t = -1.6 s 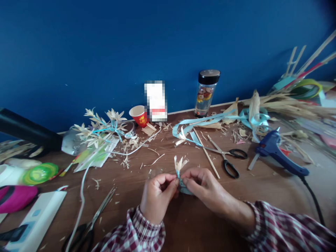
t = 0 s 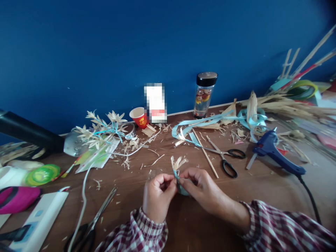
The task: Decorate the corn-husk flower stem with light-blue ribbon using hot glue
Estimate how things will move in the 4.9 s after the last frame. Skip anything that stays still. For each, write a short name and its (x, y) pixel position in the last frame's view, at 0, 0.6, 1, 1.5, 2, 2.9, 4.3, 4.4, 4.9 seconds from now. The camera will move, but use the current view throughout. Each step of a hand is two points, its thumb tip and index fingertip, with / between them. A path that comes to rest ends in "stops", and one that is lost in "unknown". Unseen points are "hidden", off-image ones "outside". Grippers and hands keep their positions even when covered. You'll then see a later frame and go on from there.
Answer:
corn-husk flower on thin stem: (175, 169) (174, 165) (171, 164) (170, 164) (169, 163) (171, 164) (167, 162) stops
short light-blue ribbon strip: (182, 187) (181, 177) (180, 175) (181, 177) (185, 173) (186, 173) (175, 173) stops
blue hot glue gun: (272, 148) (272, 148) (272, 148) (272, 148) (272, 148) (331, 138) (204, 171) stops
left hand: (178, 179)/(177, 181) (177, 175)/(175, 174) (176, 174)/(175, 174) (177, 176)/(175, 177) (177, 176)/(173, 173) (177, 176)/(174, 174) (171, 171)/(171, 171) stops
right hand: (180, 179)/(179, 186) (181, 177)/(182, 180) (181, 174)/(183, 181) (185, 173)/(188, 182) (246, 165)/(240, 156) outside/(333, 148) (212, 177)/(209, 193) (211, 178)/(209, 193) (212, 181)/(207, 193)

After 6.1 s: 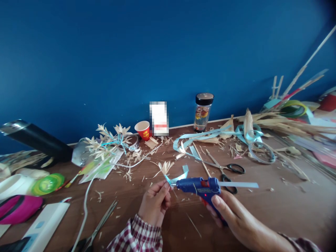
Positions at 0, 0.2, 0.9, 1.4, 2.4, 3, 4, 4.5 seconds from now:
right hand: (211, 196)/(206, 209) (211, 197)/(206, 209) (211, 196)/(207, 209) (213, 197)/(212, 209) (211, 199)/(209, 211) (210, 198)/(212, 213) stops

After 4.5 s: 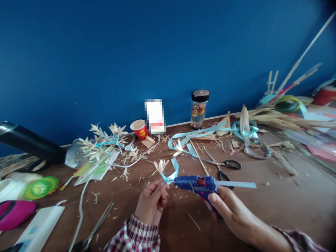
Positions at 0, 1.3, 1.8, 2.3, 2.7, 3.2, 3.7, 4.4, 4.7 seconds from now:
corn-husk flower on thin stem: (162, 173) (165, 174) (165, 175) (170, 179) (172, 181) (172, 182) (170, 184) stops
short light-blue ribbon strip: (175, 172) (177, 176) (173, 183) (175, 188) (182, 189) (182, 190) (179, 194) (180, 198) (181, 199)
blue hot glue gun: (201, 186) (268, 163) stops
left hand: (167, 182)/(167, 182) (170, 183)/(169, 184) (169, 184)/(170, 185) (175, 188)/(173, 190) (176, 190)/(175, 193) (176, 190)/(175, 190) (175, 191)/(172, 192) (176, 193)/(174, 190) (176, 192)/(173, 190)
right hand: (208, 193)/(209, 209) (268, 170)/(265, 157) (178, 186)/(174, 188) (178, 189)/(176, 194) (178, 193)/(178, 194) (181, 194)/(181, 197) (185, 187)/(180, 196) (181, 203)/(180, 200) (181, 201)/(181, 202)

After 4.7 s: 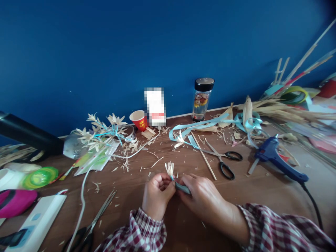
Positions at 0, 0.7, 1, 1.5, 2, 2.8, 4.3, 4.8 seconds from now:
corn-husk flower on thin stem: (171, 174) (169, 172) (168, 173) (178, 177) (179, 174) (175, 174) (171, 172) (170, 169)
short light-blue ribbon strip: (183, 188) (178, 184) (179, 184) (188, 193) (187, 188) (178, 182) (181, 187) (182, 180)
left hand: (178, 181)/(174, 179) (175, 179)/(173, 177) (175, 179)/(171, 180) (183, 185)/(172, 167) (184, 185)/(177, 173) (178, 185)/(174, 178) (167, 183)/(169, 173) (170, 182)/(171, 172)
right hand: (182, 190)/(182, 191) (177, 188)/(177, 195) (182, 176)/(182, 180) (177, 182)/(181, 192) (179, 177)/(182, 185) (181, 183)/(180, 190) (180, 188)/(175, 187) (180, 181)/(178, 183)

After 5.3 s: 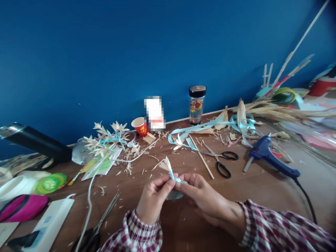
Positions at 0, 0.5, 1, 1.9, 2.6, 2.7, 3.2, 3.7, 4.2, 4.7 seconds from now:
corn-husk flower on thin stem: (170, 170) (169, 173) (171, 173) (168, 178) (172, 179) (173, 177) (174, 176) (170, 176) (175, 172) (172, 173)
short light-blue ribbon strip: (177, 182) (177, 183) (178, 186) (184, 189) (184, 191) (183, 187) (179, 200) (180, 191) (182, 184) (178, 188)
left hand: (174, 180)/(177, 175) (174, 178)/(176, 179) (177, 181)/(177, 187) (177, 182)/(176, 183) (179, 185)/(173, 189) (176, 182)/(175, 184) (176, 180)/(177, 185) (174, 179)/(172, 187) (178, 182)/(179, 182) (176, 181)/(175, 184)
right hand: (176, 182)/(175, 191) (178, 180)/(178, 187) (180, 182)/(180, 188) (182, 190)/(182, 193) (180, 192)/(186, 198) (178, 190)/(183, 197) (175, 189)/(176, 198) (176, 194)/(178, 201) (175, 184)/(176, 194) (179, 183)/(184, 194)

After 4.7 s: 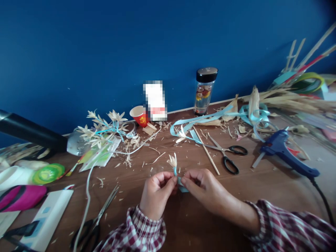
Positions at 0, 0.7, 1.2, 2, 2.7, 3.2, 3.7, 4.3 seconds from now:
corn-husk flower on thin stem: (174, 168) (176, 168) (179, 168) (173, 166) (168, 163) (165, 164) (173, 167) (177, 169)
short light-blue ribbon strip: (182, 185) (182, 183) (180, 183) (179, 181) (178, 175) (185, 172) (174, 174) (182, 182)
left hand: (179, 177)/(178, 179) (179, 178)/(178, 179) (181, 179)/(184, 178) (177, 175)/(176, 177) (173, 171)/(172, 175) (171, 170)/(169, 174) (177, 175)/(176, 183) (182, 178)/(181, 184)
right hand: (182, 179)/(188, 191) (184, 182)/(184, 191) (184, 184)/(184, 193) (183, 183)/(184, 191) (188, 173)/(189, 181) (206, 167)/(205, 169) (176, 176)/(176, 183) (176, 173)/(178, 181)

